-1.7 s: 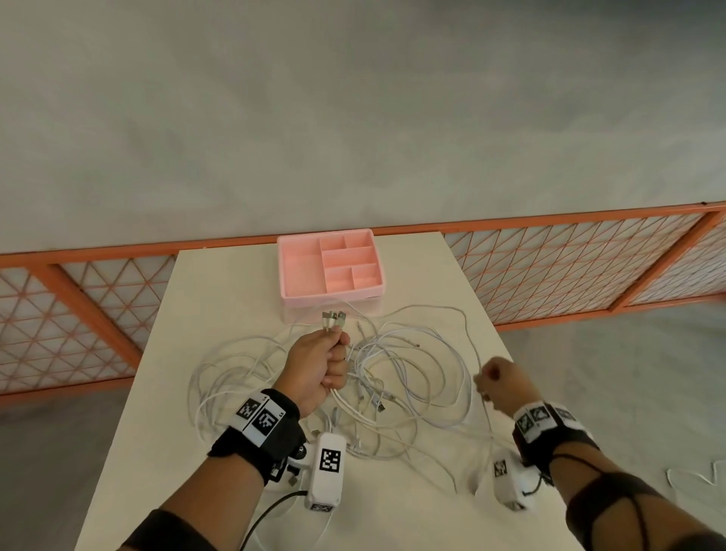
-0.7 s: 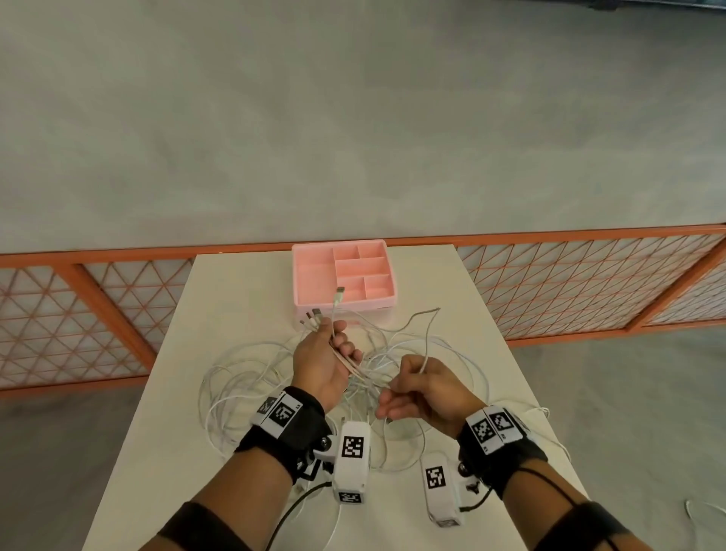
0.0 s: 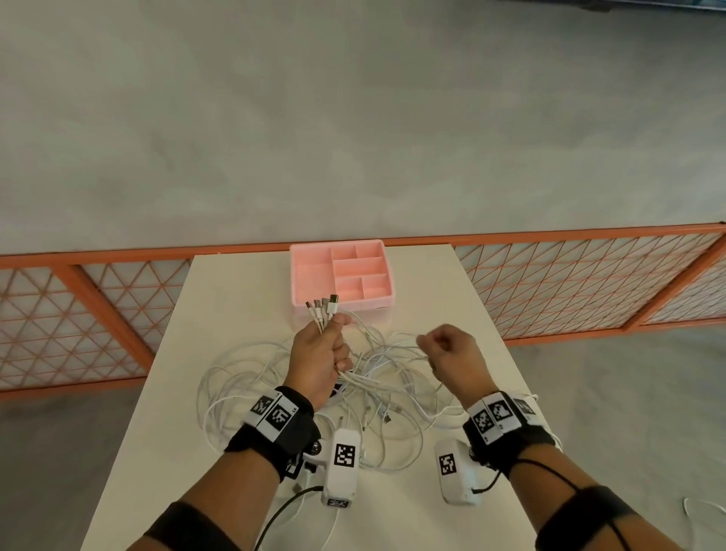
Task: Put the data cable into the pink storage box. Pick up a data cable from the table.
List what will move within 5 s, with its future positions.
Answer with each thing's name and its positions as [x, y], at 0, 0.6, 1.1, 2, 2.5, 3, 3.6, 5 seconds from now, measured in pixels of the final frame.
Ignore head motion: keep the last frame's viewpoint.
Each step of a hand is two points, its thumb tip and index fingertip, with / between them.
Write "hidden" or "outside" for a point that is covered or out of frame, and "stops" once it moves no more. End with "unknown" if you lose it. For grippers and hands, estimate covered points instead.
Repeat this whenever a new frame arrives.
bunch of white data cables: [361, 378] [329, 349] [342, 385] [350, 379] [373, 372] [368, 379] [366, 385] [348, 401]
left hand: [337, 317]/[349, 323] [231, 266]/[244, 279] [268, 300]/[279, 312] [334, 317]/[328, 317] [391, 359]/[383, 356] [371, 363]/[369, 361] [343, 297]/[350, 312] [316, 352]/[316, 358]
right hand: [419, 338]/[427, 350] [420, 375]/[441, 388] [479, 386]/[464, 388] [412, 403]/[390, 387] [392, 307]/[386, 329] [453, 252]/[448, 250] [541, 315]/[554, 294] [556, 469]/[566, 452]

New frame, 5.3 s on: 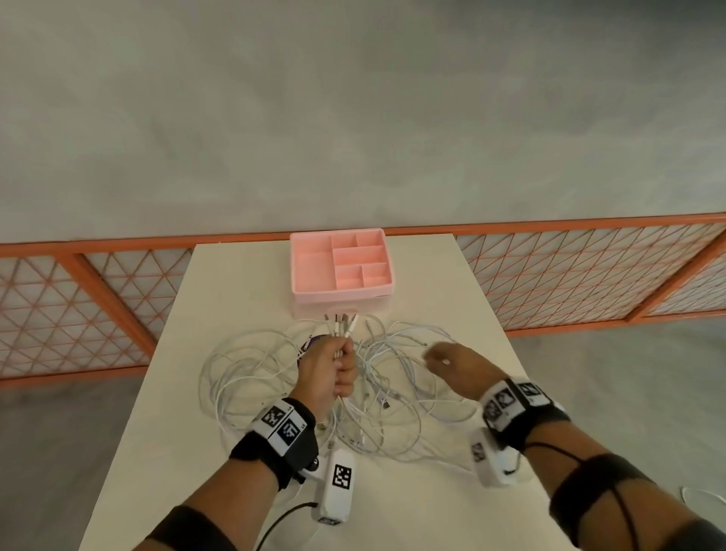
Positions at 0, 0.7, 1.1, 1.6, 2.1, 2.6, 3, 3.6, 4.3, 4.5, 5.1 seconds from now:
bunch of white data cables: [358, 386] [351, 393] [345, 385] [339, 407] [325, 425] [291, 416] [301, 413] [330, 383] [317, 366] [318, 367] [342, 379]
left hand: [343, 345]/[345, 351] [357, 367]/[366, 372] [335, 354]/[343, 371] [301, 357]/[299, 371] [295, 414]/[289, 421] [281, 421]/[272, 426] [292, 401]/[284, 411] [321, 350]/[326, 353] [287, 335]/[295, 344] [260, 320]/[272, 330] [327, 322]/[318, 337]
right hand: [427, 363]/[424, 361] [348, 337]/[353, 343] [332, 387]/[356, 338] [416, 443]/[437, 463] [361, 417]/[375, 418] [312, 442]/[316, 425] [326, 425]/[324, 425] [333, 329]/[314, 320] [324, 373]/[319, 375] [359, 382]/[364, 392] [385, 317]/[364, 311]

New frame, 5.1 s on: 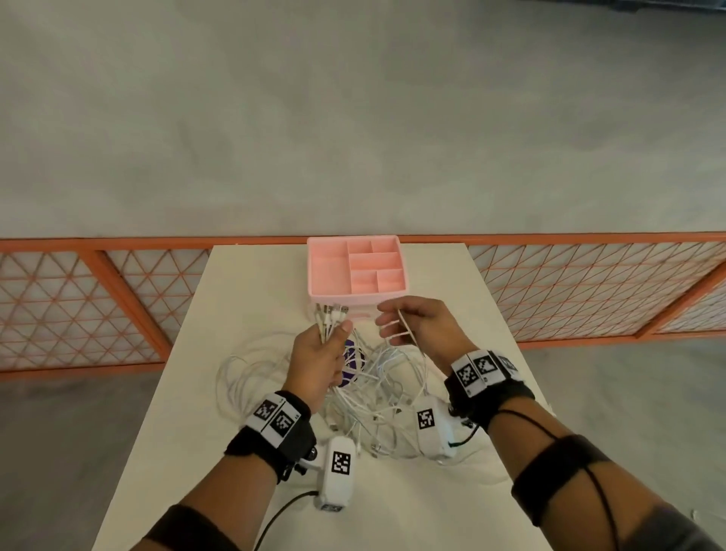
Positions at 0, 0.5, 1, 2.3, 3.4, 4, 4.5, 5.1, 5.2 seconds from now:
bunch of white data cables: [361, 381] [360, 390] [364, 395] [380, 391] [350, 421] [346, 388] [344, 400] stops
left hand: [348, 324]/[338, 339] [330, 328]/[330, 349] [325, 315]/[323, 342] [325, 318]/[327, 339] [327, 392]/[327, 402] [349, 348]/[341, 361] [331, 359]/[329, 362] [328, 353]/[322, 355] [327, 348]/[324, 351]
right hand: [403, 321]/[383, 315] [488, 281]/[484, 252] [528, 379]/[543, 387] [551, 401]/[559, 418] [390, 423]/[364, 413] [367, 352]/[359, 349] [426, 320]/[414, 311] [370, 306]/[370, 312] [384, 290]/[384, 296]

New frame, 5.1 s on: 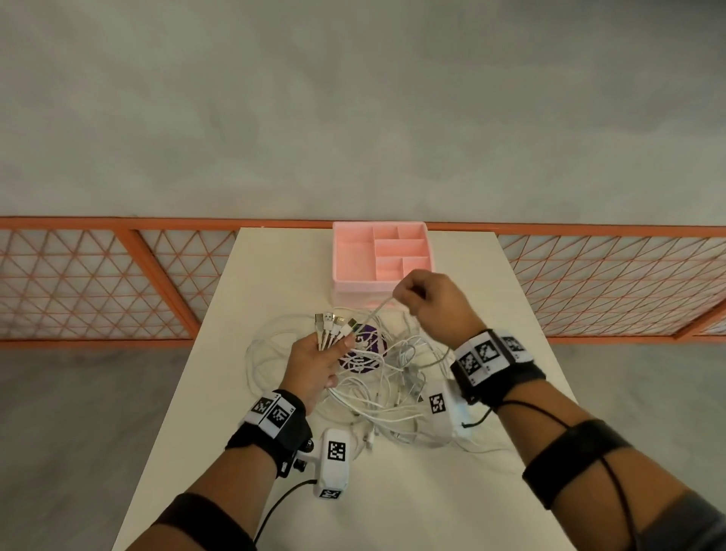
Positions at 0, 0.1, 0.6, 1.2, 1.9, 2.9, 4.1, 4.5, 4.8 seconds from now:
bunch of white data cables: [361, 384] [364, 383] [365, 384] [362, 383] [355, 383] [349, 352] [342, 355] [367, 362] [369, 370]
left hand: [352, 338]/[347, 341] [352, 334]/[348, 336] [352, 336]/[350, 339] [357, 346]/[356, 348] [322, 343]/[325, 343] [321, 308]/[319, 310] [324, 314]/[325, 315] [356, 310]/[364, 307] [369, 324]/[368, 322]
right hand: [397, 293]/[397, 300] [413, 277]/[413, 283] [482, 252]/[478, 257] [390, 334]/[388, 328] [458, 260]/[456, 272] [411, 389]/[417, 389] [361, 360]/[374, 368] [394, 302]/[388, 312] [398, 267]/[389, 274]

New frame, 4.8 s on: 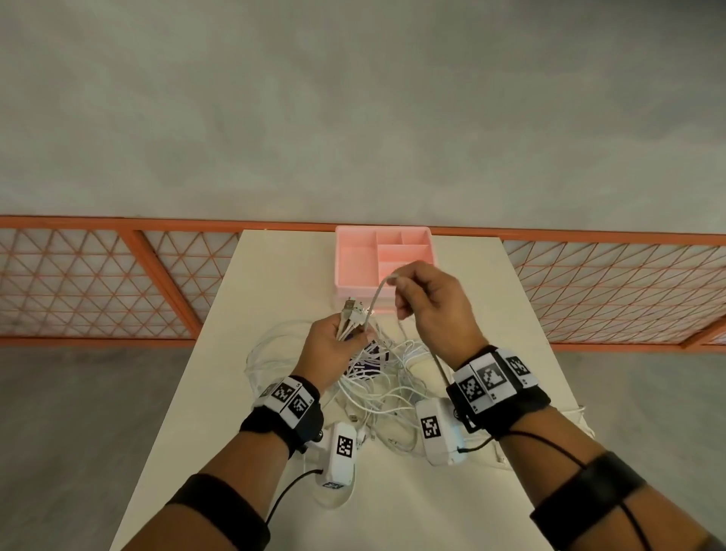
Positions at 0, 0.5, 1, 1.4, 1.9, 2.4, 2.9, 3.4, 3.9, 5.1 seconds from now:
bunch of white data cables: [369, 381] [367, 388] [357, 382] [358, 387] [382, 382] [364, 380] [363, 387] [369, 371] [350, 357] [378, 378]
left hand: [370, 333]/[369, 330] [349, 329]/[347, 332] [345, 324]/[344, 327] [299, 322]/[299, 327] [376, 309]/[379, 314] [320, 305]/[324, 317] [328, 324]/[335, 331] [332, 301]/[346, 316] [323, 305]/[342, 309] [367, 305]/[378, 314]
right hand: [401, 276]/[391, 284] [487, 264]/[477, 263] [387, 325]/[389, 334] [483, 356]/[484, 365] [409, 328]/[406, 332] [479, 293]/[481, 303] [544, 322]/[528, 316] [455, 269]/[456, 254] [370, 362]/[354, 354] [405, 333]/[407, 325]

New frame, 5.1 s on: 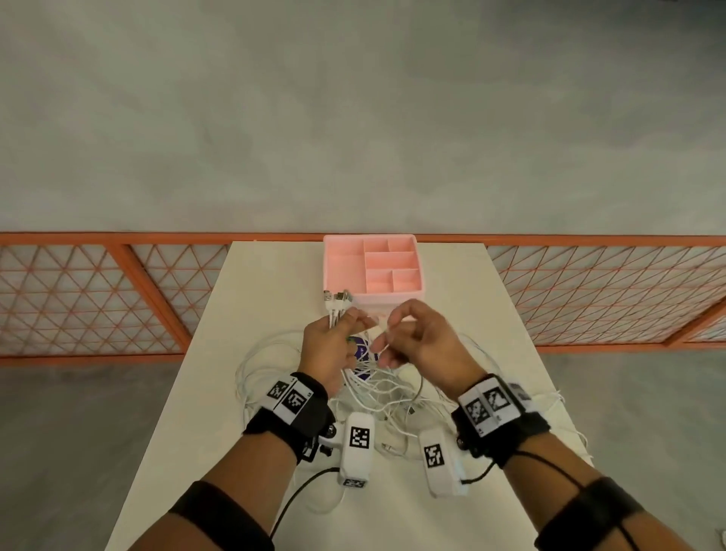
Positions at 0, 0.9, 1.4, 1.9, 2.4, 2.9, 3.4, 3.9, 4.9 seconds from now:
bunch of white data cables: [365, 381] [367, 396] [373, 385] [357, 345] [365, 398] [365, 428] [357, 411] [354, 401] [358, 375]
left hand: [353, 310]/[364, 318] [350, 347]/[361, 360] [325, 295]/[334, 312] [316, 268]/[328, 284] [294, 338]/[301, 351] [333, 369]/[341, 385] [332, 359]/[337, 376] [338, 341]/[344, 359] [334, 312]/[345, 327]
right hand: [390, 335]/[392, 328] [450, 251]/[440, 254] [578, 342]/[571, 349] [356, 360]/[373, 377] [511, 392]/[516, 403] [514, 475]/[535, 448] [408, 385]/[391, 387] [399, 363]/[386, 362] [377, 355]/[371, 335]

